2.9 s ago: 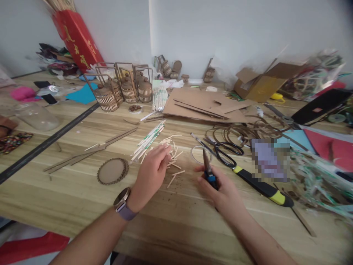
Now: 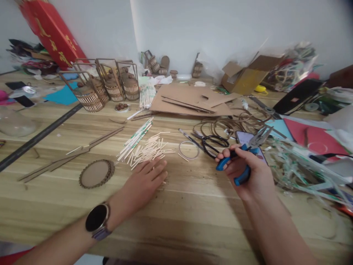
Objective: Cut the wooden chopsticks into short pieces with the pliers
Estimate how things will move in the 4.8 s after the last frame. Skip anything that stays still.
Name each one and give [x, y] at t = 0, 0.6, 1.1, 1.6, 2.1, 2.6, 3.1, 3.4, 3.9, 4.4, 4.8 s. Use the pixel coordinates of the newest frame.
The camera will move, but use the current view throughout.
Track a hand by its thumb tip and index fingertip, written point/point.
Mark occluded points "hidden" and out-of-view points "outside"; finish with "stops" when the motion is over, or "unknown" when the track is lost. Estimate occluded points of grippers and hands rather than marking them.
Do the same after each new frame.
blue-handled pliers: [244, 153] [226, 156] [221, 159] [217, 159] [205, 170] [188, 191] [241, 188] [315, 159] [179, 198] [194, 174] [194, 170]
wooden chopstick: hidden hidden hidden [193, 169] [189, 177] [178, 188] [158, 163] [172, 182] [172, 197] [187, 169] [192, 158]
wooden chopstick: hidden hidden hidden [193, 170] [190, 179] [179, 190] [158, 165] [172, 184] [171, 200] [188, 187] [188, 187]
clear chopstick wrapper with green print: hidden hidden hidden [199, 164] [191, 175] [194, 221] [274, 235] [320, 195] hidden hidden hidden
left hand: [159, 179]/[166, 175] [129, 158]/[133, 159] [131, 147]/[129, 151] [175, 181]/[171, 192] [185, 186]/[180, 202] [170, 162]/[174, 172] [135, 140]/[138, 150] [152, 150]/[156, 159] [161, 158]/[164, 168] [162, 157]/[164, 162] [180, 176]/[184, 189]
right hand: [233, 147]/[233, 149] [214, 152]/[215, 153] [207, 156]/[207, 157] [208, 152]/[203, 155] [192, 163]/[192, 174] [178, 198]/[189, 206] [232, 190]/[233, 193] [303, 161]/[327, 170] [180, 207]/[180, 210] [192, 178]/[195, 184] [180, 174]/[184, 181]

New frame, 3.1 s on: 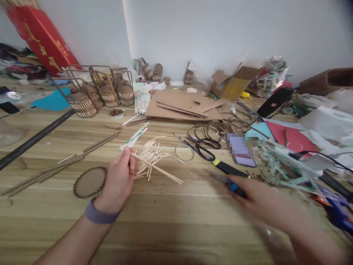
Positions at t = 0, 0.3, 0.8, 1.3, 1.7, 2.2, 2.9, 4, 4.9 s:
blue-handled pliers: [233, 186] [292, 157] [177, 201] [190, 176] [191, 172] [188, 176] [194, 187] [194, 199] [194, 199]
wooden chopstick: [156, 167] [170, 185] [170, 200] [183, 171] [187, 161] [166, 156] [167, 157] [188, 171] [190, 171]
wooden chopstick: [156, 169] [170, 187] [169, 203] [185, 189] stops
clear chopstick wrapper with green print: [264, 228] [299, 188] hidden hidden hidden hidden hidden hidden hidden
left hand: [132, 146]/[136, 155] [150, 155]/[153, 163] [159, 162]/[161, 172] [159, 161]/[160, 165] [177, 179]/[181, 192] [173, 170]/[171, 180] [175, 175]/[174, 182] [187, 196]/[186, 208] [185, 195]/[185, 211]
right hand: [225, 189]/[226, 192] [283, 159]/[302, 166] [178, 209]/[178, 213] [188, 180]/[192, 185] [177, 177]/[181, 184] [171, 185]/[174, 168] [183, 193]/[183, 193] [187, 213]/[184, 216] [188, 211]/[188, 214]

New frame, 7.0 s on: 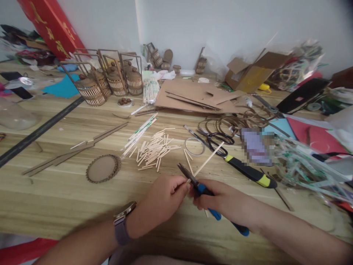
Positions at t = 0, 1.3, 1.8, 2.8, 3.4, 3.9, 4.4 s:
blue-handled pliers: [204, 191] [216, 167] [194, 163] [194, 170] [188, 166] [186, 166] [189, 176]
wooden chopstick: [205, 164] [195, 147] [204, 158] [195, 158] [174, 150] [173, 147] [171, 144]
small bunch of short chopstick pieces: [188, 183] [178, 167] [179, 169] [181, 173] hidden hidden [176, 171]
left hand: [189, 185]/[185, 200] [180, 168]/[178, 181] [175, 172]/[176, 178] [193, 173]/[191, 184] [183, 159]/[183, 164] [184, 162]/[184, 166] [178, 158]/[181, 168]
right hand: [199, 202]/[194, 199] [203, 167]/[203, 168] [188, 164]/[193, 167] [185, 171]/[177, 158] [176, 172]/[179, 154] [178, 173]/[179, 153] [193, 165]/[181, 175]

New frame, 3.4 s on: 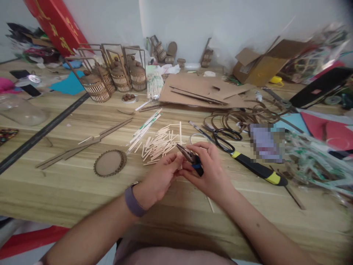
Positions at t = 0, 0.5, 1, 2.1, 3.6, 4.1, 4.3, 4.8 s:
blue-handled pliers: [195, 162] [192, 162] [196, 172] [212, 180] [208, 180] stops
wooden chopstick: [180, 146] [179, 142] [177, 139] [197, 155] [202, 160] stops
small bunch of short chopstick pieces: hidden hidden [183, 166] [188, 171] stops
left hand: [190, 155]/[189, 159] [191, 158]/[191, 162] [185, 153]/[187, 164] [197, 170]/[200, 182] [198, 174]/[196, 191] [197, 173]/[194, 189] [196, 170]/[197, 179] [195, 171]/[196, 183]
right hand: [182, 167]/[185, 149] [183, 169]/[185, 149] [200, 160]/[187, 171] [211, 195]/[203, 188] [213, 198]/[204, 190] [209, 196]/[206, 192] [209, 194]/[203, 190] [212, 197]/[204, 191]

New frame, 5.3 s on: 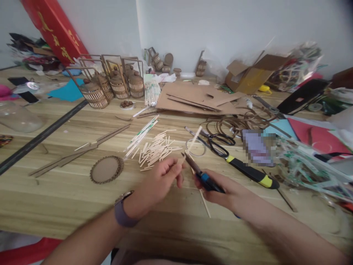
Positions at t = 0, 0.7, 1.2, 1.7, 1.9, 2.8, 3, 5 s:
blue-handled pliers: [205, 179] [192, 166] [189, 166] [197, 171] [196, 172] [187, 170] [187, 171] [207, 188]
wooden chopstick: [191, 146] [197, 163] [196, 162] [188, 171] [187, 170] [182, 159] [182, 158] [194, 176]
small bunch of short chopstick pieces: [180, 163] hidden hidden [182, 171] [183, 173] hidden hidden [187, 182]
left hand: [182, 162]/[183, 175] [180, 170]/[180, 174] [178, 170]/[178, 177] [188, 168]/[187, 180] [191, 172]/[190, 184] [190, 169]/[189, 174] [191, 169]/[191, 175] [199, 184]/[198, 195]
right hand: [203, 193]/[199, 189] [192, 169]/[191, 169] [192, 169]/[191, 170] [189, 175]/[186, 167] [189, 176]/[180, 159] [180, 175]/[180, 153] [181, 176]/[182, 153] [200, 198]/[200, 201]

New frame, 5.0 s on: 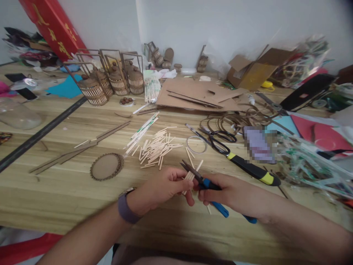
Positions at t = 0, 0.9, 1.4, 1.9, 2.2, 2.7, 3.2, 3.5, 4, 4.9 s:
blue-handled pliers: [207, 185] [206, 184] [208, 183] [205, 180] [205, 176] [195, 165] [194, 164] [218, 165] [197, 166] [192, 169]
wooden chopstick: [195, 173] [197, 172] [196, 170] [196, 169] [193, 162] [188, 168] [187, 167] hidden hidden hidden
small bunch of short chopstick pieces: [188, 180] [189, 180] [188, 177] [189, 176] [185, 170] [183, 170] [183, 169] [181, 165] [182, 172] [175, 163]
left hand: [200, 182]/[198, 192] [200, 182]/[196, 192] [200, 176]/[197, 188] [200, 176]/[198, 188] [194, 169]/[192, 180] [182, 171]/[185, 173] [182, 171]/[180, 178] [187, 163]/[184, 177] [192, 169]/[190, 180] [184, 159]/[183, 169]
right hand: [200, 195]/[201, 198] [197, 190]/[192, 192] [197, 192]/[195, 198] [196, 189]/[196, 193] [194, 184]/[193, 185] [194, 167]/[192, 166] [191, 166]/[192, 169] [202, 171]/[205, 174] [188, 172]/[189, 167] [181, 173]/[181, 155]

